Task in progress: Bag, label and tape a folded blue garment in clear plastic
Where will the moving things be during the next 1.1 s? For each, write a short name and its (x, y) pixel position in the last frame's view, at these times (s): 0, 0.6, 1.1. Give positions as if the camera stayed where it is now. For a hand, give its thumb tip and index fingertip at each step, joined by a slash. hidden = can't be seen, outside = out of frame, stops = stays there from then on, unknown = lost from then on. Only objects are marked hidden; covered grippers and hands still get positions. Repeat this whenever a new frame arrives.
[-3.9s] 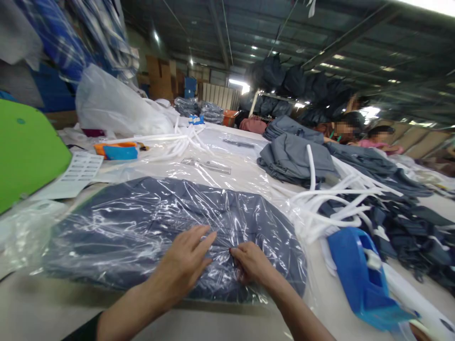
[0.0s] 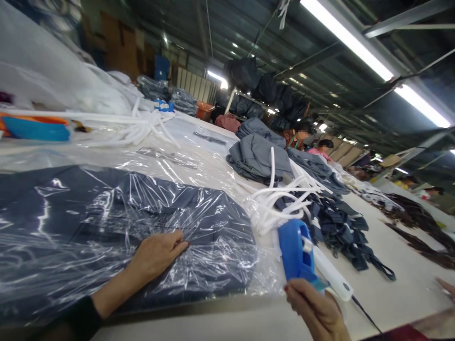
folded blue garment in clear plastic bag: (117, 232) (112, 241) (114, 242)
right hand: (285, 298)/(283, 300) (228, 241)/(229, 246) (226, 244)/(230, 237)

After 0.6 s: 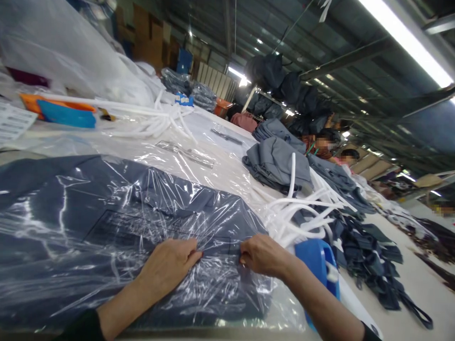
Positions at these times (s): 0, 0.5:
right hand: (244, 258)/(244, 262) (241, 259)/(246, 252)

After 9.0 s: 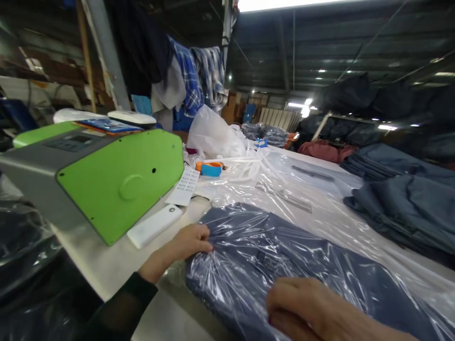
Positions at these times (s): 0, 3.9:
folded blue garment in clear plastic bag: (291, 275) (283, 169)
left hand: (211, 248)/(202, 244) (248, 174)/(245, 174)
right hand: (273, 310)/(274, 328) (308, 161)/(313, 161)

